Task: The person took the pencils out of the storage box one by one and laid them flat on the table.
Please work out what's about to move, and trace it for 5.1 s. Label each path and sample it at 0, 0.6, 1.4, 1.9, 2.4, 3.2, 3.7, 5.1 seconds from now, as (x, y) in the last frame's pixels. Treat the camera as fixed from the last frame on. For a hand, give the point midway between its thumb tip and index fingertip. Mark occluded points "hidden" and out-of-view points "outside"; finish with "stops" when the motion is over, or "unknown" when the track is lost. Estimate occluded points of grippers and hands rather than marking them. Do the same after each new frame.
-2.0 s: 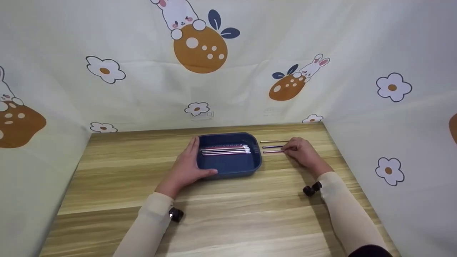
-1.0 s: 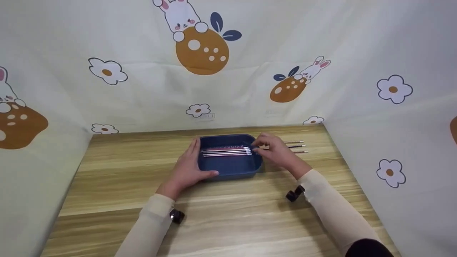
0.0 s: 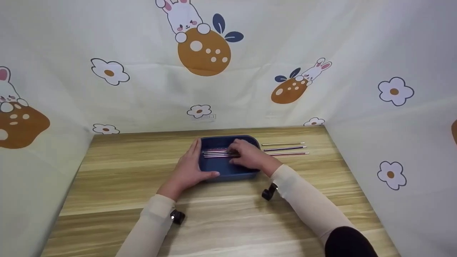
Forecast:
red striped pencil: (227, 156) (227, 156) (227, 158) (228, 158) (227, 157) (229, 155) (237, 154) (269, 149)
right hand: (226, 159) (225, 160) (225, 160) (226, 160) (226, 160) (228, 158) (237, 156) (269, 151)

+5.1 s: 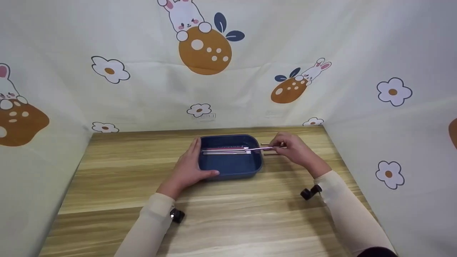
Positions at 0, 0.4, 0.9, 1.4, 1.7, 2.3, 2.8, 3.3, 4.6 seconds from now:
red striped pencil: (268, 148) (278, 147) (284, 147) (287, 148) (287, 148) (287, 153) (287, 155) stops
right hand: (268, 150) (277, 149) (283, 149) (287, 149) (287, 151) (288, 154) (286, 158) stops

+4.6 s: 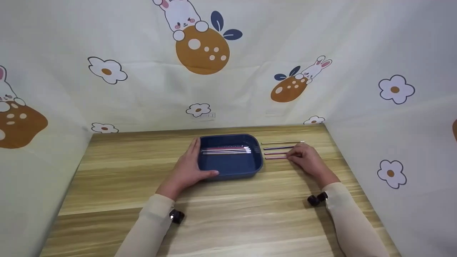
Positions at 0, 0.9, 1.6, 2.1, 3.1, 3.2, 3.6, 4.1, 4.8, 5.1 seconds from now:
right hand: (285, 159) (254, 148) (232, 153) (226, 156) (226, 156) stops

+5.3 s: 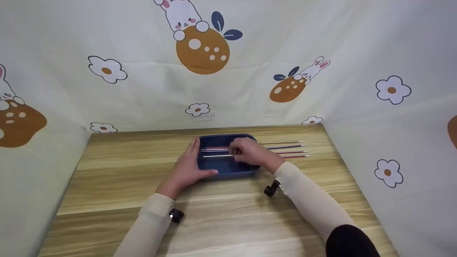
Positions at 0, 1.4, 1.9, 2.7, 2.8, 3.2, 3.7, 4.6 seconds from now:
yellow striped pencil: (228, 156) (257, 151) (269, 150) (286, 151) (287, 151) (288, 153) (288, 156) (287, 160)
right hand: (230, 158) (259, 154) (270, 153) (284, 153) (286, 153) (290, 154) (291, 157) (287, 162)

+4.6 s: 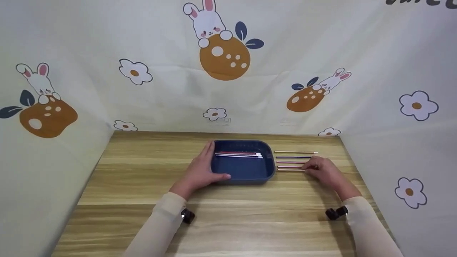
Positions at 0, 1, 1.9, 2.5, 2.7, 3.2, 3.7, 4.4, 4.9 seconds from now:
right hand: (301, 173) (299, 174) (283, 161) (258, 158) (250, 158) (241, 160) (236, 160) stops

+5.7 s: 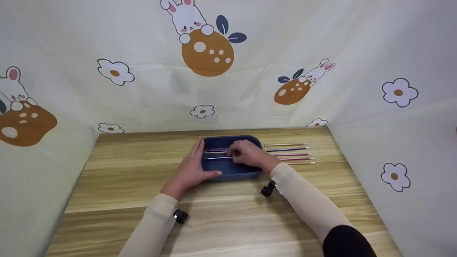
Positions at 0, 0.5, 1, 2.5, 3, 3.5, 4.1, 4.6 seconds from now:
blue striped pencil: (231, 157) (231, 156) (237, 155) (274, 152) (288, 155) (292, 161) (292, 165) (292, 167)
right hand: (229, 159) (232, 159) (237, 157) (273, 154) (286, 158) (292, 163) (293, 166) (290, 169)

